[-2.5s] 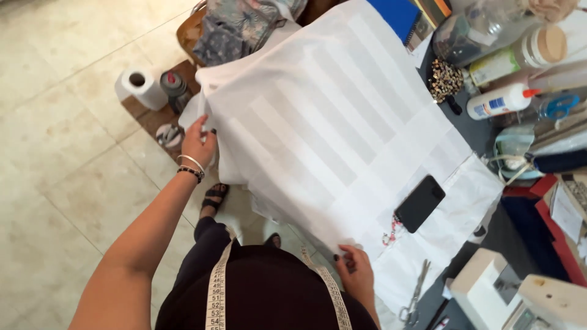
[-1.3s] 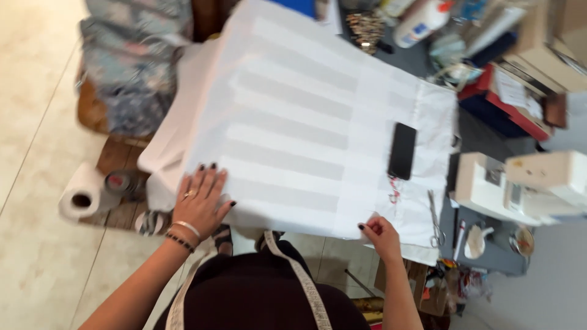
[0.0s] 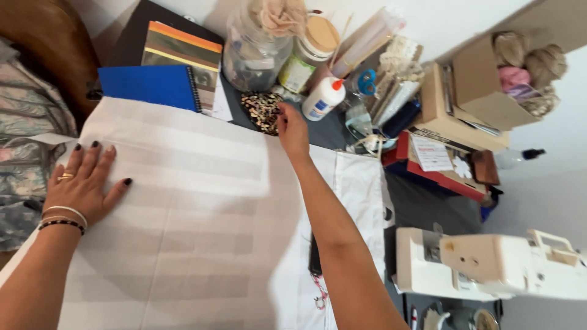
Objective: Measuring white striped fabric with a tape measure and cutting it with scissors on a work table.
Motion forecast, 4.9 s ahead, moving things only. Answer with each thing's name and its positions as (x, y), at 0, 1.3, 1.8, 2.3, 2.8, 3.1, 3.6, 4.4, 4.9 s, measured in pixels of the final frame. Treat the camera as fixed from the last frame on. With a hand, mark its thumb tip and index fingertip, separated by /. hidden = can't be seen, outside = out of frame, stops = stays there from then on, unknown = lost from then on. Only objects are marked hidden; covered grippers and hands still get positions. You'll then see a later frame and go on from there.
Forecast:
left hand: (125, 181)/(110, 147) outside/(71, 329) outside outside outside outside outside outside outside
right hand: (281, 118)/(278, 106) (158, 317)/(157, 313) outside/(121, 325) outside outside stops

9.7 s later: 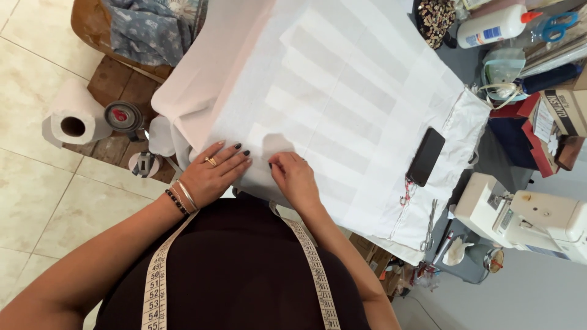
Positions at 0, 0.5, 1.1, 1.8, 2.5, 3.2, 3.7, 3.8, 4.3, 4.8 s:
left hand: (239, 170)/(249, 163) (237, 169)/(243, 164) (238, 170)/(247, 165) (239, 167)/(244, 160) (239, 168)/(242, 165) (238, 168)/(242, 164) (238, 167)/(241, 164) (238, 168)/(241, 164) (244, 173)/(246, 166) (249, 178)/(266, 158)
right hand: (272, 166)/(270, 162) (263, 168)/(261, 166) (258, 166)/(257, 164) (258, 167)/(257, 163) (258, 165)/(257, 162) (256, 168)/(257, 166) (258, 167)/(257, 165) (256, 166)/(256, 164) (260, 177)/(266, 164) (270, 200)/(296, 168)

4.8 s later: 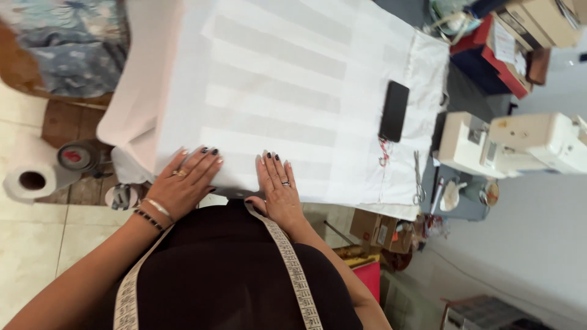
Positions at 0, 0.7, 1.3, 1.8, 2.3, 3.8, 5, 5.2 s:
sheer white fabric: (252, 92) (252, 92) (252, 92) (252, 92) (252, 92) (253, 135) (277, 131) (272, 137)
silver metal scissors: (418, 180) (418, 180) (418, 180) (420, 181) (414, 181) (366, 179) (359, 161) (361, 153)
left hand: (214, 183)/(222, 159) (211, 186)/(220, 159) (293, 177)/(283, 146) (355, 184)/(355, 154) (371, 207)/(381, 192) (328, 214)/(326, 209) (356, 206)/(352, 208) (351, 206)/(346, 204)
right hand: (242, 198)/(259, 160) (313, 195)/(338, 173) (371, 205)/(390, 187) (421, 205)/(424, 196) (417, 203)/(425, 191) (356, 202)/(362, 196) (358, 190)/(361, 180) (360, 184)/(363, 174)

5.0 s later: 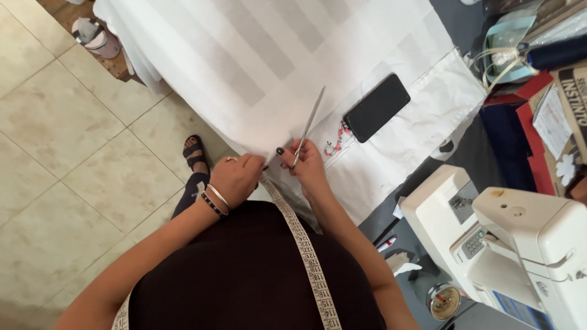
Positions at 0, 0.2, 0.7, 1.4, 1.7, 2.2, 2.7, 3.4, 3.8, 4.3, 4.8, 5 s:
sheer white fabric: (252, 55) (248, 58) (244, 56) (253, 58) (263, 60) (251, 45) (232, 24) (230, 22) (238, 21) (253, 26) (257, 31) (257, 37)
silver metal scissors: (306, 131) (318, 121) (329, 118) (310, 141) (292, 141) (292, 145) (295, 143) (297, 136) (295, 115) (335, 118) (356, 113) (360, 113)
left hand: (263, 164)/(258, 164) (259, 161)/(255, 157) (240, 155)/(241, 154) (263, 175)/(259, 172) (269, 177)/(261, 171) (273, 172)/(264, 173) (274, 169)/(265, 171) (267, 169)/(261, 170) (255, 166)/(248, 166) (235, 166)/(236, 164) (229, 163)/(231, 163) (226, 163)/(227, 164)
right hand: (279, 149)/(292, 148) (284, 141)/(297, 139) (282, 129)/(293, 128) (280, 160)/(291, 159) (269, 163)/(285, 162) (276, 163)/(289, 159) (279, 162)/(290, 160) (279, 154)/(290, 150) (279, 133)/(289, 124) (291, 126)/(302, 128) (300, 119)/(307, 117) (301, 116)/(310, 115)

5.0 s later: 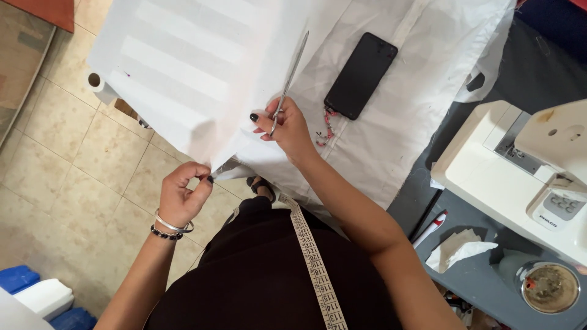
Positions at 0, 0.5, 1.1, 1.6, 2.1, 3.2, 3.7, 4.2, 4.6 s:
sheer white fabric: (206, 64) (200, 72) (216, 75) (231, 78) (222, 87) (197, 66) (196, 67) (209, 52) (218, 53)
silver metal scissors: (285, 90) (297, 100) (308, 113) (311, 216) (296, 203) (296, 213) outside outside outside
left hand: (209, 180)/(210, 180) (240, 189)/(238, 187) (261, 183)/(259, 184) (267, 176)/(260, 176) (261, 172)/(257, 176) (273, 181)/(272, 173) (255, 185)/(260, 188) (222, 158)/(225, 155) (202, 121)/(208, 120)
right hand: (254, 115)/(268, 110) (270, 124)/(284, 118) (290, 142)/(303, 137) (309, 233)/(321, 220) (305, 231)/(312, 214) (313, 228)/(311, 220) outside outside outside

